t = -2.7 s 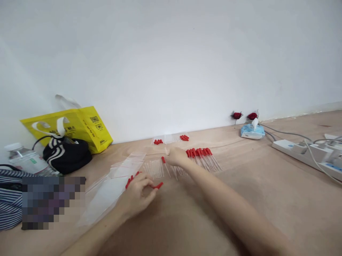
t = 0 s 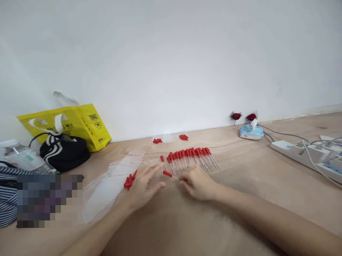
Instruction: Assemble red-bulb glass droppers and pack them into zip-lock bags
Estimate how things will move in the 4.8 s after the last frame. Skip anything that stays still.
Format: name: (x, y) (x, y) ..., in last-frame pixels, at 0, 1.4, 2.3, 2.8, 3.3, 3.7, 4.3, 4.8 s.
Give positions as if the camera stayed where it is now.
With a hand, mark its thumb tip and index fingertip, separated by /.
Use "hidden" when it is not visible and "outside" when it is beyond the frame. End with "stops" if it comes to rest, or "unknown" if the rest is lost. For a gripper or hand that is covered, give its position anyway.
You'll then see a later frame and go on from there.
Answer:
red rubber bulb: hidden hidden (154, 175) (149, 178) (156, 182) (168, 184) (169, 181) (169, 187)
clear glass dropper tube: hidden hidden hidden hidden (174, 162) (183, 178) (182, 181) (181, 187)
left hand: (162, 182)/(165, 170) (136, 172)/(133, 176) (153, 179)/(152, 179) (150, 178)/(153, 177) (158, 183)/(159, 184) (171, 185)/(176, 183) (172, 183)/(176, 181) (173, 187)/(177, 189)
right hand: (183, 182)/(179, 183) (162, 167)/(164, 165) (180, 158)/(185, 160) unknown

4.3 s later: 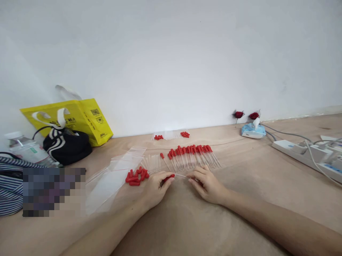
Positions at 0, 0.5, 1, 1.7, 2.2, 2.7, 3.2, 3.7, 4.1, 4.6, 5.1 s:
red rubber bulb: (170, 176) (170, 182) (170, 183) (169, 178) (174, 151) hidden hidden hidden hidden hidden hidden
red rubber bulb: hidden hidden hidden hidden hidden hidden (138, 172) (169, 176) (174, 176) (175, 177) (173, 182)
clear glass dropper tube: hidden hidden hidden hidden hidden hidden hidden (186, 160) (188, 173) (186, 179) (184, 181)
left hand: (173, 179)/(177, 176) (174, 182)/(178, 184) (175, 183)/(178, 186) (171, 177)/(173, 169) (139, 165)/(137, 167) (148, 173)/(143, 173) (145, 169)/(144, 174) (169, 178)/(172, 175) (175, 178)/(178, 179) (177, 178)/(180, 180) (177, 182)/(179, 186)
right hand: (192, 181)/(186, 180) (190, 187)/(185, 188) (194, 183)/(186, 184) (186, 182)/(186, 183) (177, 158)/(177, 156) (163, 160)/(164, 162) (157, 163)/(159, 161) (192, 164)/(189, 163) (196, 178)/(189, 175) (193, 182)/(188, 183) (194, 183)/(189, 186)

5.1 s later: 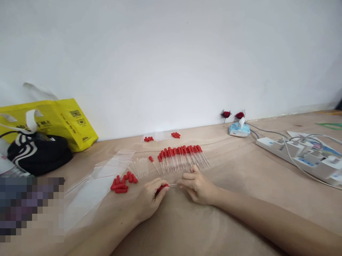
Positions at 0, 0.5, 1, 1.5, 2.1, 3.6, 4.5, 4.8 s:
red rubber bulb: (163, 187) (164, 186) (157, 174) hidden hidden hidden hidden hidden
red rubber bulb: hidden hidden hidden hidden hidden (129, 174) (163, 181) (163, 180)
left hand: (167, 187)/(169, 191) (167, 187)/(171, 191) (162, 173)/(158, 171) (160, 151)/(159, 151) (158, 156)/(156, 153) (130, 176)/(134, 175) (165, 183)/(163, 169) (168, 182)/(170, 181)
right hand: (184, 186)/(179, 189) (178, 186)/(174, 187) (174, 186)/(171, 185) (182, 182)/(177, 181) (182, 183)/(178, 184) unknown

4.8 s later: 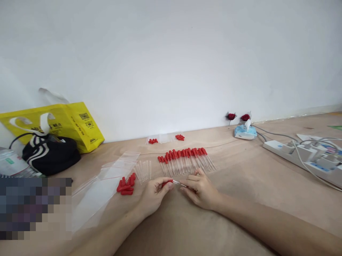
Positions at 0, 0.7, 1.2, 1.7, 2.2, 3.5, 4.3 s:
red rubber bulb: (168, 182) (167, 189) (169, 189) (154, 153) (160, 152) hidden (160, 158)
clear glass dropper tube: (180, 184) (178, 187) (178, 188) (169, 174) (163, 165) hidden (163, 168)
red rubber bulb: hidden hidden hidden hidden hidden (136, 175) (172, 181)
left hand: (174, 184)/(175, 183) (173, 190)/(175, 193) (175, 189)/(178, 191) (162, 155)/(157, 149) (166, 155)/(163, 153) (144, 172)/(140, 176) (176, 183)/(179, 180)
right hand: (184, 188)/(177, 186) (181, 188)/(180, 191) (180, 187)/(179, 192) (183, 186)/(179, 179) (189, 187)/(185, 187) (143, 170)/(147, 165) (193, 181)/(187, 180)

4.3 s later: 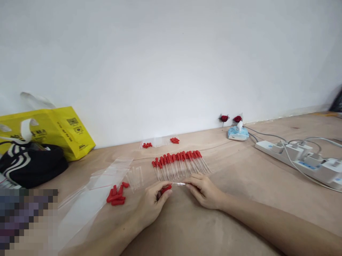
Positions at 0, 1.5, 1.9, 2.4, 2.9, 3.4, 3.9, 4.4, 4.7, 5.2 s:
red rubber bulb: (166, 188) (166, 197) (162, 187) (148, 160) (153, 166) (155, 164) stops
clear glass dropper tube: (181, 184) (177, 194) (175, 187) (150, 178) (153, 177) stops
red rubber bulb: hidden hidden hidden hidden hidden hidden (124, 182) (124, 177) (158, 190) (170, 200)
clear glass dropper tube: hidden hidden hidden hidden hidden hidden hidden hidden (172, 168) (186, 183)
left hand: (171, 190)/(174, 187) (172, 197)/(173, 202) (171, 188)/(171, 180) (154, 162)/(152, 161) (155, 161)/(154, 159) (133, 170)/(132, 173) (130, 186)/(129, 186) (129, 179)/(128, 178) (155, 197)/(159, 203) (170, 203)/(176, 194)
right hand: (189, 187)/(182, 187) (184, 194)/(180, 198) (180, 190)/(176, 194) (192, 188)/(186, 179) (193, 189)/(186, 181) (190, 190)/(185, 188) (144, 174)/(147, 173) (140, 174)/(144, 172) (175, 170)/(173, 169) (192, 186)/(189, 187)

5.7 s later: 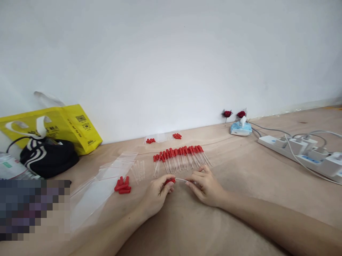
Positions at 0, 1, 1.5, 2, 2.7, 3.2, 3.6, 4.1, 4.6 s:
red rubber bulb: (170, 181) (169, 190) (156, 171) (156, 151) (155, 159) hidden hidden hidden hidden
clear glass dropper tube: (183, 180) (179, 187) (170, 177) (155, 168) (155, 170) hidden hidden hidden hidden
pile of red rubber bulbs: (123, 186) (123, 186) (123, 186) (123, 186) (123, 186) (123, 184) (133, 179) (142, 177) (142, 177)
bunch of clear glass tubes: (139, 171) (139, 171) (139, 171) (139, 171) (139, 171) (139, 171) (139, 171) (149, 165) (151, 168)
left hand: (172, 182)/(176, 181) (175, 189)/(177, 194) (163, 170)/(156, 170) (161, 156)/(158, 152) (136, 164)/(133, 167) (123, 194)/(128, 178) (134, 186)/(141, 172) (147, 153)/(149, 154) (149, 153)/(153, 159)
right hand: (189, 184)/(185, 184) (185, 188)/(181, 191) (180, 193)/(175, 182) (190, 186)/(182, 177) (185, 184)/(183, 185) unknown

